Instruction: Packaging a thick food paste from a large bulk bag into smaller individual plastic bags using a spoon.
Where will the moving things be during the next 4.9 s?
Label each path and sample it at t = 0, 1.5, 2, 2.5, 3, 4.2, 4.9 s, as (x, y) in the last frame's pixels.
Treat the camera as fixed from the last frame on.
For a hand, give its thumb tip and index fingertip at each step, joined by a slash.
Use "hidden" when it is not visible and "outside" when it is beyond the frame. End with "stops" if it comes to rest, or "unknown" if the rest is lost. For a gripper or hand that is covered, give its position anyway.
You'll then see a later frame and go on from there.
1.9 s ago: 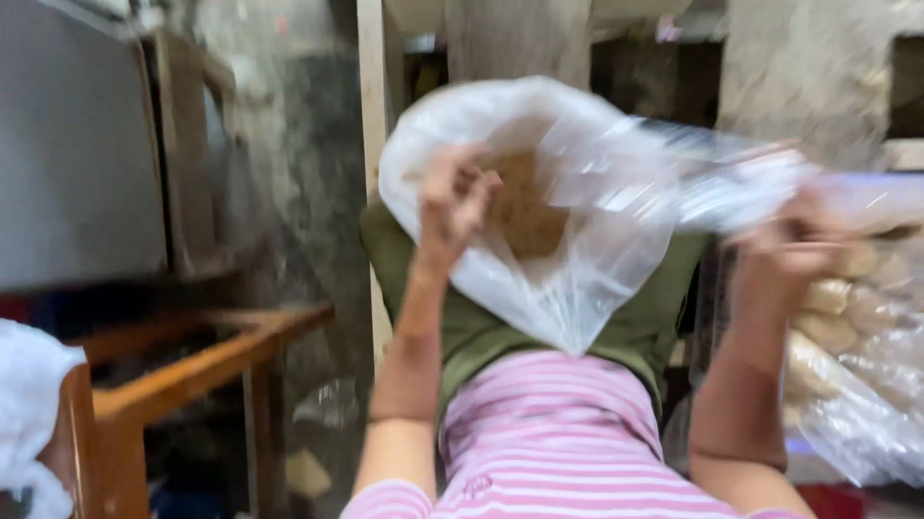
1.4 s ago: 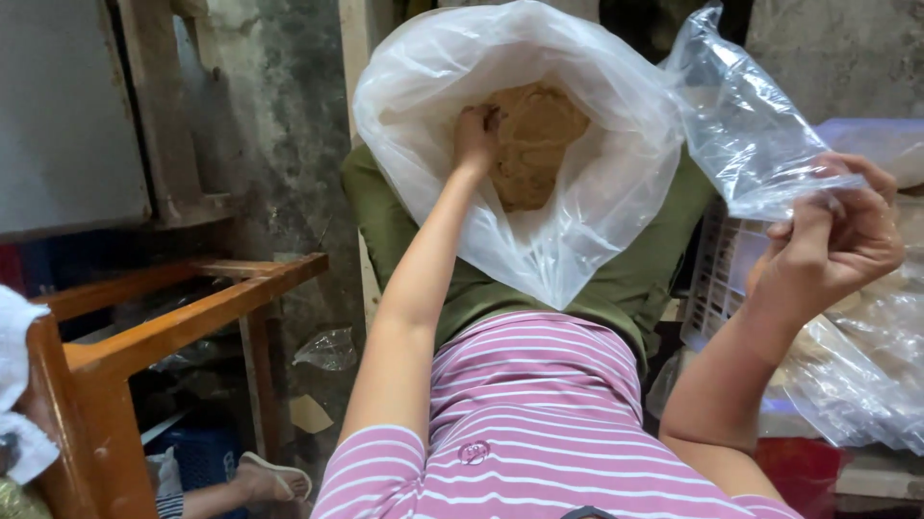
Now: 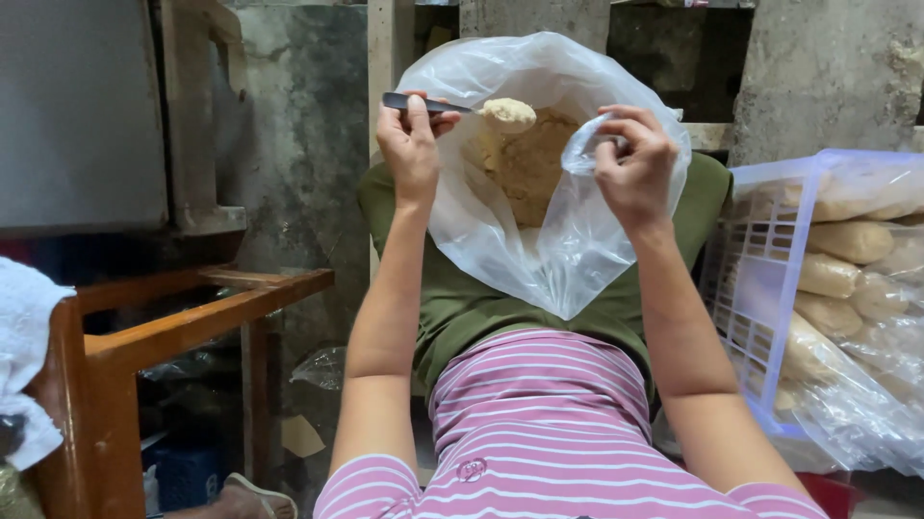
small clear plastic bag: (580, 166) (545, 229) (549, 219) (556, 181) (557, 228) (550, 211) (546, 200)
black-handled metal spoon: (462, 108) (502, 144) (514, 144) (493, 124) hidden (510, 139) (496, 151)
left hand: (412, 97)/(424, 97) (476, 133)/(477, 141) (482, 130)/(483, 132) (437, 106)/(449, 104) (579, 158)/(575, 155) (485, 129)/(493, 129) (443, 129)/(456, 130)
right hand: (615, 144)/(593, 137) (568, 259)/(544, 241) (569, 239)/(554, 214) (570, 189)/(568, 160) (572, 189)/(563, 156) (572, 220)/(563, 201) (568, 192)/(562, 163)

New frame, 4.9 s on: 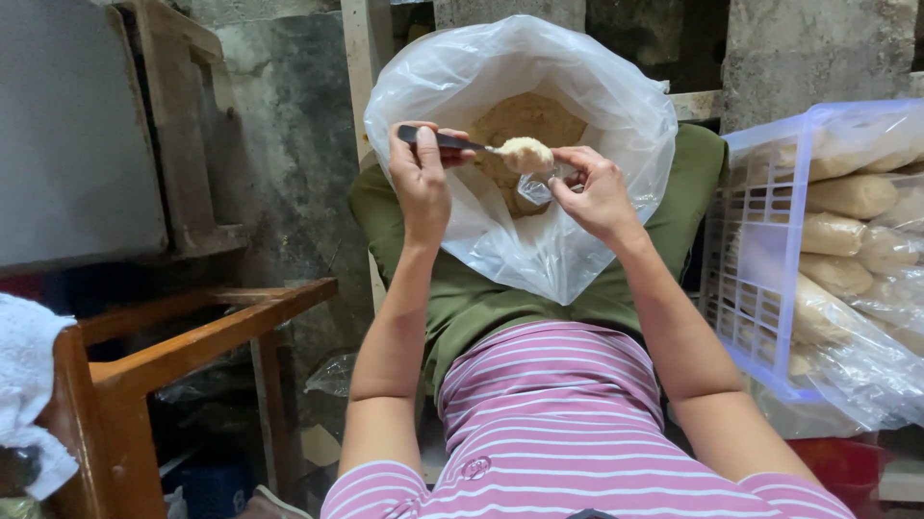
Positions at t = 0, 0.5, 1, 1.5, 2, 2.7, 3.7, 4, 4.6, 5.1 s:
small clear plastic bag: (534, 190) (547, 219) (530, 206) (534, 203) (554, 171) (558, 208) (543, 195) (543, 186) (545, 225) (531, 216)
black-handled metal spoon: (476, 146) (556, 164) (490, 134) (498, 146) (486, 114) hidden (499, 133) (486, 128) (497, 129) (507, 130)
left hand: (420, 129)/(434, 128) (550, 155)/(545, 159) (470, 121)/(470, 123) (484, 133)/(480, 137) (430, 99)/(443, 101) (581, 127)/(569, 106) (475, 124)/(480, 124) (436, 120)/(445, 115) (564, 156)/(560, 159) (491, 115)/(495, 112)
right hand: (556, 180)/(546, 151) (558, 187)/(545, 154) (542, 252)/(513, 224) (562, 234)/(539, 193) (575, 180)/(567, 141) (577, 179)/(568, 134) (569, 216)/(555, 175) (570, 197)/(556, 155) (563, 182)/(551, 139) (532, 268)/(508, 232)

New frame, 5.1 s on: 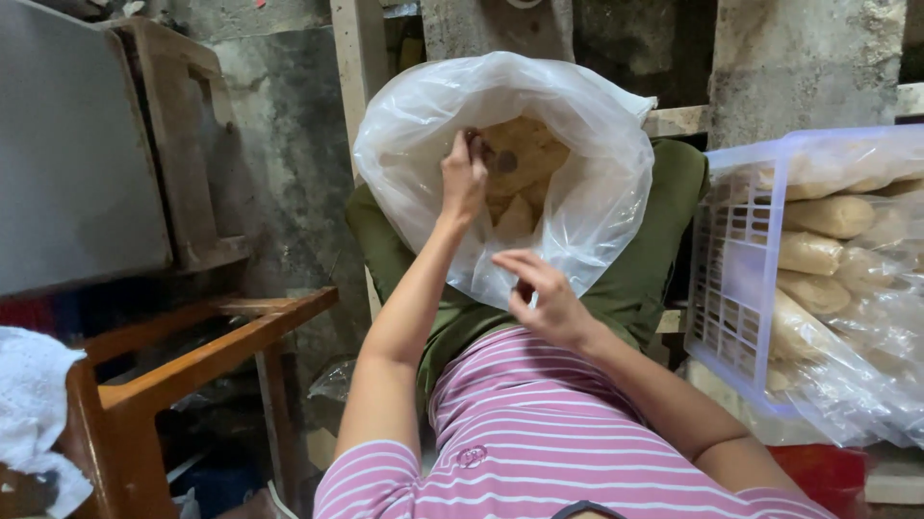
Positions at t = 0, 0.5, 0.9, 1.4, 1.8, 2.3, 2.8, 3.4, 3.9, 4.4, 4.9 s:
small clear plastic bag: (513, 242) (513, 241) (513, 241) (511, 243) (509, 239) (518, 186) (542, 232) (530, 199) (515, 252) (517, 237) (524, 224)
black-handled metal spoon: (491, 153) (509, 169) (501, 160) (491, 167) (463, 148) (437, 145) (523, 160) (453, 164) (497, 146) (496, 168) (463, 155)
left hand: (475, 139)/(479, 135) (498, 154)/(503, 155) (488, 145)/(494, 144) (476, 148)/(465, 150) (405, 140)/(413, 137) (366, 128)/(379, 128) (545, 192)/(559, 173) (444, 158)/(448, 157) (463, 136)/(471, 140) (469, 151)/(479, 157) (400, 142)/(418, 149)
right hand: (515, 293)/(490, 259) (530, 285)/(509, 252) (526, 285)/(504, 253) (520, 269)/(511, 238) (536, 234)/(512, 215) (549, 177)/(537, 150) (551, 183)/(538, 154) (559, 203)/(534, 188) (536, 287)/(513, 277) (546, 268)/(522, 253) (558, 225)/(535, 205)

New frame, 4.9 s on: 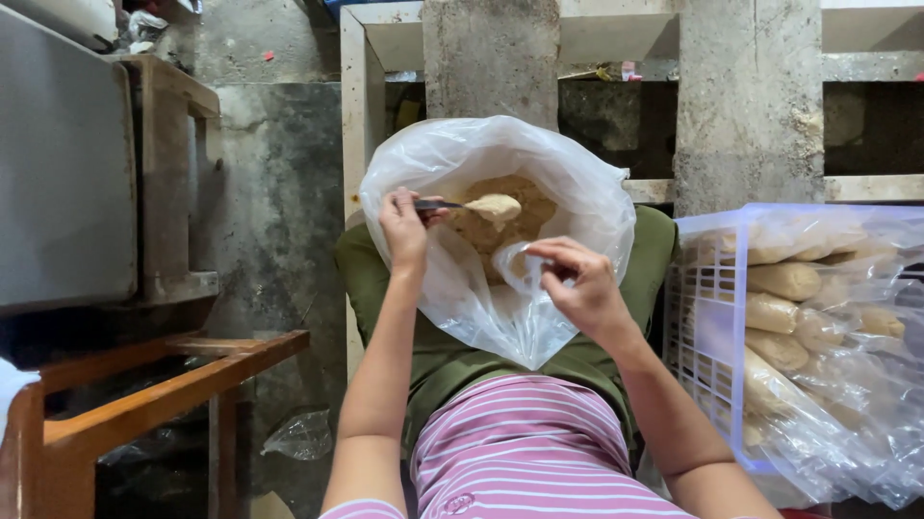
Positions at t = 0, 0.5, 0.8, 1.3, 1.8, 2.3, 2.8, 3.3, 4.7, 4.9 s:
small clear plastic bag: (515, 267) (515, 230) (513, 235) (511, 259) (507, 280) (511, 272) (514, 256) (524, 245) (528, 239) (525, 263)
black-handled metal spoon: (456, 205) (444, 193) (484, 202) (477, 189) (468, 202) (475, 206) (462, 197) (441, 186) (484, 194) (473, 203)
left hand: (399, 188)/(414, 196) (370, 170)/(394, 180) (463, 187)/(472, 185) (474, 163)/(471, 171) (461, 191)/(464, 193) (454, 192)/(461, 198) (409, 182)/(427, 190) (373, 171)/(398, 176) (475, 162)/(472, 179) (444, 185)/(452, 193)
right hand: (546, 270)/(526, 250) (539, 223)/(527, 199) (536, 225)/(522, 199) (537, 272)/(516, 243) (535, 309)/(516, 285) (542, 302)/(525, 277) (545, 266)/(527, 238) (547, 254)/(526, 235) (549, 256)/(543, 219) (547, 286)/(542, 244)

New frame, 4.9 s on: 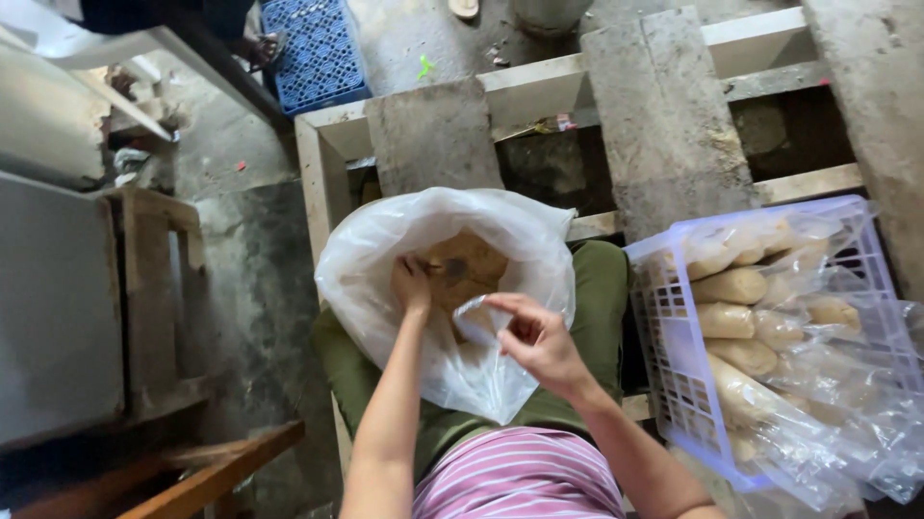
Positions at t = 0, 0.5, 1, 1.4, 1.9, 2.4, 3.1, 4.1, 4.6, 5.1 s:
small clear plastic bag: (475, 320) (477, 330) (476, 328) (477, 330) (474, 293) (485, 322) (475, 289) (472, 289) (480, 292) (483, 297)
black-handled metal spoon: (437, 268) (461, 277) (444, 272) (429, 272) (391, 272) (460, 271) (421, 275) hidden hidden hidden
left hand: (408, 257)/(416, 262) (459, 271)/(459, 271) (414, 254)/(423, 258) (370, 262)/(388, 268) (315, 264)/(345, 269) (473, 291)/(472, 286) (422, 268)/(422, 280) (463, 278)/(459, 295) (468, 281)/(462, 298) (472, 285)/(467, 302)
right hand: (501, 337)/(487, 299) (507, 351)/(485, 321) (509, 353)/(480, 331) (507, 349)/(481, 327) (496, 297)/(478, 265) (487, 298)/(476, 265) (496, 306)/(487, 269) (473, 299)/(475, 298) (481, 287)/(482, 305) (481, 303)/(485, 302)

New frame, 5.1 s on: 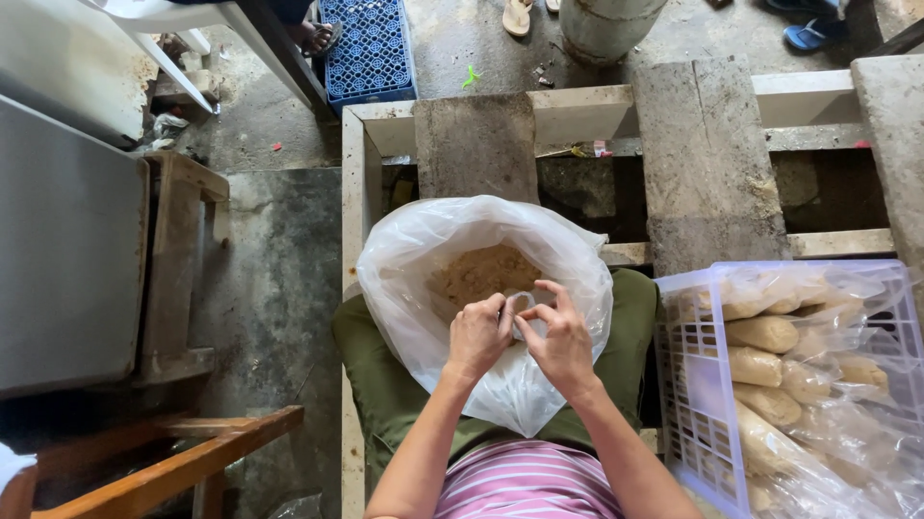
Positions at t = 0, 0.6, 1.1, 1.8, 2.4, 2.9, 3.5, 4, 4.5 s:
right hand: (518, 321)/(522, 320) (433, 419)/(430, 416) unknown

